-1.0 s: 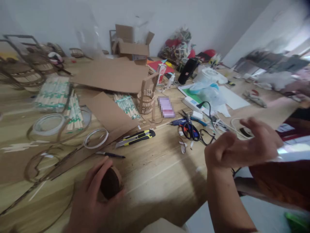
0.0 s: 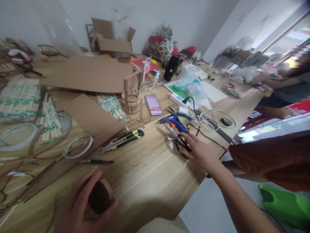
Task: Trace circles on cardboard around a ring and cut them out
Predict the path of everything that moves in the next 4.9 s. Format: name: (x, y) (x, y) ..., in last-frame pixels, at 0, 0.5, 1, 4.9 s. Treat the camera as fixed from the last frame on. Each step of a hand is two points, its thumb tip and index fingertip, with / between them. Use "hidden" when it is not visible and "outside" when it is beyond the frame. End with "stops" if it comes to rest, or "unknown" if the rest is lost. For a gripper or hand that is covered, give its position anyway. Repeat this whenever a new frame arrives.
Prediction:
coiled cardboard disc: (100, 196) (101, 198) (101, 198) (89, 220)
black scissors: (180, 142) (162, 173) stops
blue hot glue gun: (172, 121) (172, 121) (172, 121) (175, 128)
left hand: (108, 197)/(100, 172) (108, 197)/(100, 172) (109, 198)/(102, 171) (104, 225)/(96, 192)
right hand: (182, 146)/(178, 135) (160, 153)/(156, 139) (173, 149)/(173, 136) (168, 133)/(171, 132)

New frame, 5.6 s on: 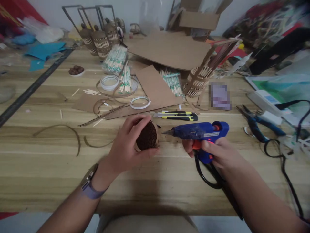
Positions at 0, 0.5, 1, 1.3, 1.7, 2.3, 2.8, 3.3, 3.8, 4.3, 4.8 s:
coiled cardboard disc: (147, 136) (147, 136) (148, 137) (149, 138) (149, 139) (149, 140) (149, 141) (149, 142) (149, 142) (149, 143) (151, 144)
blue hot glue gun: (201, 134) (199, 140) (198, 142) (200, 143) (200, 144) (201, 145) (202, 146) (202, 146) (202, 147) (200, 146) (199, 146)
left hand: (159, 151)/(156, 116) (158, 151)/(155, 116) (159, 154)/(155, 119) (160, 154)/(156, 120) (160, 155)/(158, 121) (159, 153)/(158, 123) (161, 156)/(158, 122) (161, 158)/(158, 123) (161, 157)/(158, 121) (160, 155)/(158, 122) (160, 153)/(158, 127)
right hand: (201, 143)/(190, 148) (195, 151)/(188, 156) (194, 154)/(189, 158) (194, 155)/(192, 160) (193, 156)/(194, 161) (194, 156)/(196, 161) (195, 157)/(196, 161) (195, 159)/(194, 162) (195, 159)/(190, 160) (197, 158)/(188, 161) (196, 157)/(183, 159)

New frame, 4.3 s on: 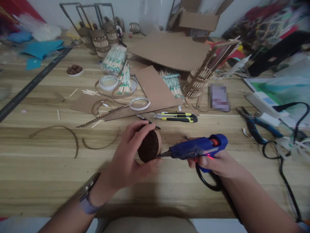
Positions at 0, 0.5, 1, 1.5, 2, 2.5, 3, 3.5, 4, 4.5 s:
coiled cardboard disc: (149, 146) (151, 146) (149, 141) (143, 141) (142, 141) (141, 141) (144, 144) (153, 151) (151, 148) (150, 144)
blue hot glue gun: (201, 149) (199, 149) (201, 130) (195, 121) (194, 119) (193, 121) (196, 121) (197, 119) (198, 119) (196, 120)
left hand: (160, 158)/(159, 125) (160, 156)/(159, 130) (153, 146)/(153, 128) (142, 134)/(147, 128) (137, 132)/(147, 127) (137, 130)/(148, 126) (143, 137)/(150, 129) (153, 158)/(161, 141) (154, 153)/(158, 140) (157, 153)/(162, 141)
right hand: (198, 162)/(188, 164) (197, 160)/(183, 162) (204, 131)/(191, 136) (194, 151)/(179, 122) (193, 144)/(180, 122) (193, 149)/(180, 128) (198, 155)/(185, 128) (198, 150)/(184, 124) stops

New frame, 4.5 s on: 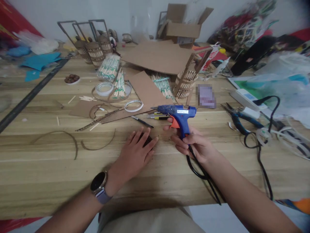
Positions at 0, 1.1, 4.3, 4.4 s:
blue hot glue gun: (180, 116) (201, 107) hidden (212, 121)
small flat cardboard piece: (83, 108) (83, 108) (126, 112) (127, 112)
left hand: (152, 150)/(156, 139) (154, 152)/(159, 143) (115, 118)/(115, 111) (116, 118)/(117, 111)
right hand: (182, 143)/(170, 121) (198, 132)/(189, 111) unknown

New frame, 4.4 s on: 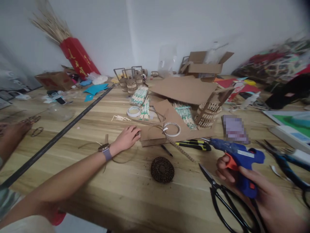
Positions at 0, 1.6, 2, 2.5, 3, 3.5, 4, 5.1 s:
blue hot glue gun: (241, 159) (228, 157) (231, 159) (230, 159) (228, 160) (214, 150) (196, 149) (214, 144)
small flat cardboard piece: (149, 133) hidden (148, 123) stops
right hand: (234, 167)/(227, 161) (228, 166)/(215, 162) (228, 164)/(217, 162) (227, 163)/(217, 162) (224, 165)/(214, 162) (194, 160)/(199, 152) (176, 162)/(184, 150) (197, 144)/(201, 148)

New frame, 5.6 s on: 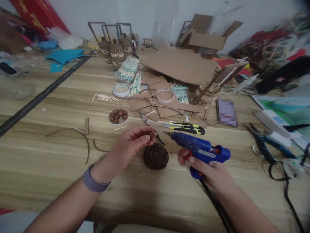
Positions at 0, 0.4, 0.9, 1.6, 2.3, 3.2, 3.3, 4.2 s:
blue hot glue gun: (201, 151) (197, 156) stops
left hand: (154, 137)/(154, 130) (154, 139)/(154, 131) (156, 142)/(153, 134) stops
right hand: (184, 155)/(182, 157) (179, 158)/(180, 163) (179, 158)/(184, 167) (179, 158)/(182, 165) (180, 158)/(185, 167) (180, 158)/(182, 165) (179, 159)/(183, 166) (179, 158)/(182, 163)

